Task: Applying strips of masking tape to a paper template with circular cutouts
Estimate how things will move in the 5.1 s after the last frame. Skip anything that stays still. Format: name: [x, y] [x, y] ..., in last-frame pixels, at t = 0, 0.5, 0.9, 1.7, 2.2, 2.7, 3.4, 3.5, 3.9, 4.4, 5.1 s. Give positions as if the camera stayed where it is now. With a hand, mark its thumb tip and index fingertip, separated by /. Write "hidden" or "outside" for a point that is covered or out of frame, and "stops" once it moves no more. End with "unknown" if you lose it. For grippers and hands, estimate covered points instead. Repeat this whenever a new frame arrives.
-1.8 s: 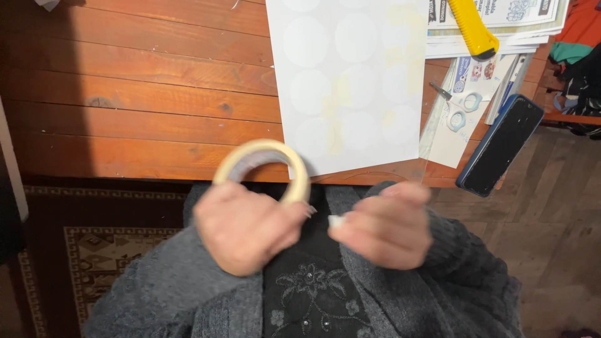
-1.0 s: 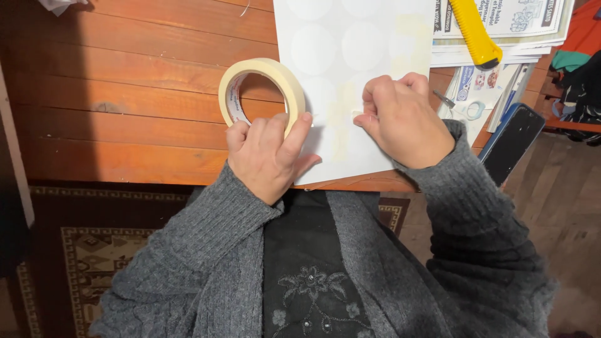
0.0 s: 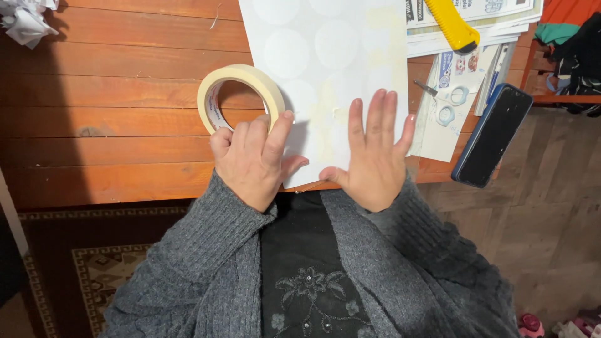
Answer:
roll of masking tape: [241, 105] [241, 105] [207, 117] [162, 147] [171, 131] [170, 129] [232, 147] [234, 152] [211, 153] [214, 165] [172, 127]
strip of masking tape: hidden hidden hidden hidden hidden hidden hidden hidden [291, 184] [316, 124] [358, 22]
left hand: [307, 157]/[287, 116] [310, 155]/[285, 114] [246, 148]/[244, 139] [221, 178]/[196, 173] [217, 163]/[201, 158] [211, 159]/[199, 154] [272, 167]/[280, 166] [260, 184]/[274, 158] [249, 179]/[265, 160] [259, 177]/[265, 166] [215, 143]/[224, 134]
right hand: [319, 179]/[361, 102] [320, 175]/[348, 99] [382, 146]/[406, 106] [300, 212]/[283, 160] [312, 172]/[295, 110] [309, 136]/[302, 68] [283, 164]/[291, 173] [281, 165]/[288, 174] [298, 184]/[307, 186] [273, 174]/[281, 159] [333, 79]/[321, 41]

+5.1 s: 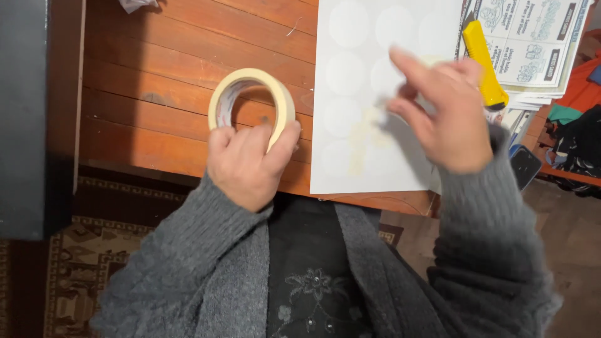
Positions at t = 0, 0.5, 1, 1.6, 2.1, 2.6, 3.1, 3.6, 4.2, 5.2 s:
roll of masking tape: [252, 111] [266, 89] [274, 87] [272, 86] [274, 82] [275, 82] [257, 86] [240, 83] [239, 83] [244, 84]
strip of masking tape: [429, 62] [342, 96] [349, 94] stops
left hand: [283, 134]/[294, 128] [331, 140]/[306, 98] [331, 146]/[317, 95] [331, 145]/[316, 90] [339, 146]/[317, 86] [333, 135]/[315, 91] [280, 126]/[279, 120] [265, 120]/[245, 101] [264, 117]/[242, 98] [270, 119]/[253, 98]
right hand: [391, 104]/[394, 70] [340, 95]/[354, 72] [345, 128]/[357, 65] [341, 149]/[386, 76] [320, 153]/[334, 80] [379, 149]/[416, 78] [455, 143]/[462, 142] [428, 148]/[447, 165] [509, 158]/[494, 166] [363, 40]/outside

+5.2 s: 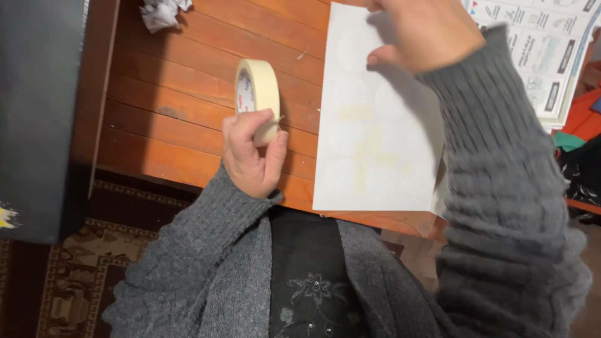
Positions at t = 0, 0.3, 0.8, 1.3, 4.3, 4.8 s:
roll of masking tape: [257, 100] [258, 99] [260, 98] [260, 97] [271, 112] [280, 120]
white paper template with circles: [389, 111] [386, 110] [385, 108] [389, 105] [455, 77] [434, 91]
left hand: [280, 134]/[265, 114] [282, 134]/[269, 116] [283, 134]/[270, 117] [283, 133]/[274, 115] [306, 142]/[288, 109] [315, 157]/[303, 117]
right hand: [372, 63]/[378, 19] [367, 59]/[376, 15] [372, 24]/[388, 20] [402, 9]/[418, 12] [493, 69]/[516, 54] [490, 44]/[515, 25]

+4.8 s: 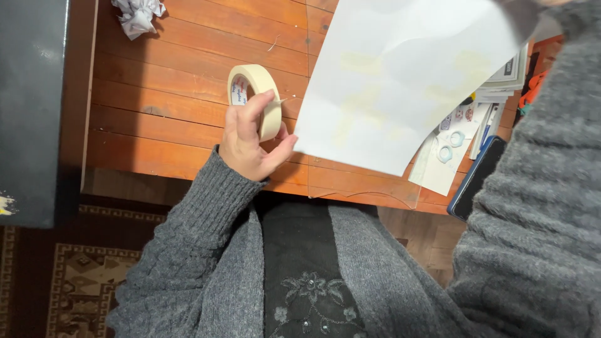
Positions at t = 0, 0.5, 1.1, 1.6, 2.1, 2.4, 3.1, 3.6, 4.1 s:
roll of masking tape: [254, 101] [263, 114] [271, 136] [281, 154] [261, 144] [262, 150] [243, 110] [252, 102] [252, 102]
white paper template with circles: [399, 70] [367, 93] stops
strip of masking tape: hidden hidden hidden hidden [301, 157] [315, 128] [344, 66] [308, 66] [311, 70]
left hand: [292, 136]/[274, 95] [282, 144]/[293, 113] [296, 168]/[307, 131] [295, 184]/[310, 142] [295, 154]/[297, 152] [295, 158]/[299, 156] [283, 124]/[279, 116] [312, 137]/[288, 97] [313, 140]/[289, 96]

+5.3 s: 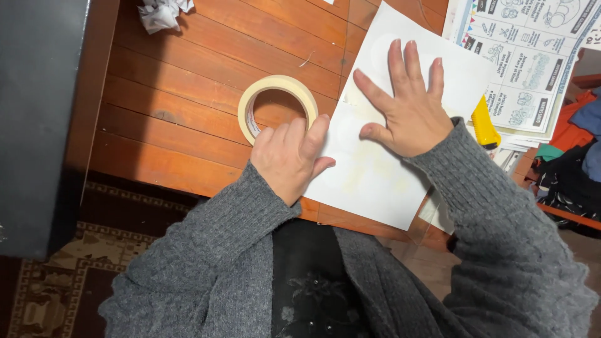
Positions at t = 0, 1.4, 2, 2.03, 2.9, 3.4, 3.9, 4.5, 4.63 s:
roll of masking tape: [278, 114] [279, 113] [279, 112] [279, 113] [316, 177] [290, 169] [287, 179] [293, 128] [293, 119]
strip of masking tape: hidden hidden hidden hidden hidden [350, 182] [387, 122] [433, 48] [411, 33]
left hand: [332, 161]/[322, 118] [336, 159]/[326, 112] [334, 159]/[327, 112] [334, 159]/[327, 112] [334, 217]/[364, 194] [327, 189]/[330, 179] [327, 190]/[325, 195] [337, 166]/[335, 145] [334, 165]/[334, 136]
right hand: [361, 136]/[357, 70] [348, 149]/[351, 96] [350, 154]/[350, 103] [352, 153]/[352, 103] [351, 189]/[355, 197] [364, 183]/[380, 184] [343, 200]/[344, 198] [428, 67]/[459, 41] [408, 44]/[446, 24]

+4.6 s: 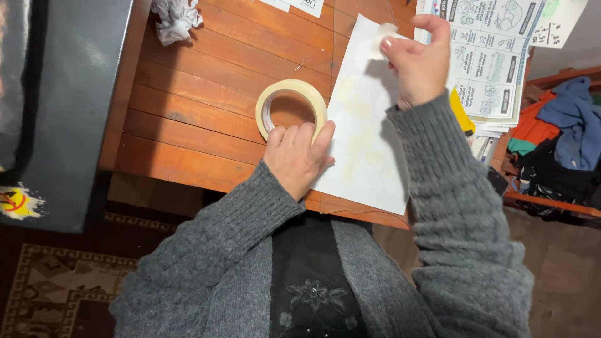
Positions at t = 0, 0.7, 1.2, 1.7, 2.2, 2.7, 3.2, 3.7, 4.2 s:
strip of masking tape: [385, 37] [355, 46] [358, 46] [361, 50] stops
left hand: [330, 155]/[329, 124] [329, 156]/[328, 125] [328, 158]/[329, 124] [328, 158]/[329, 125] [328, 159]/[330, 125] [329, 159]/[331, 125] [330, 159]/[330, 126] [332, 153]/[332, 125] [315, 131]/[324, 120]
right hand: [384, 44]/[413, 26] [356, 50]/[384, 43] [347, 51]/[385, 33] [373, 26]/[387, 35] [341, 67]/[380, 37] [353, 70]/[386, 44] [378, 30]/[397, 36] [468, 28]/[460, 33] [420, 82]/[440, 38]

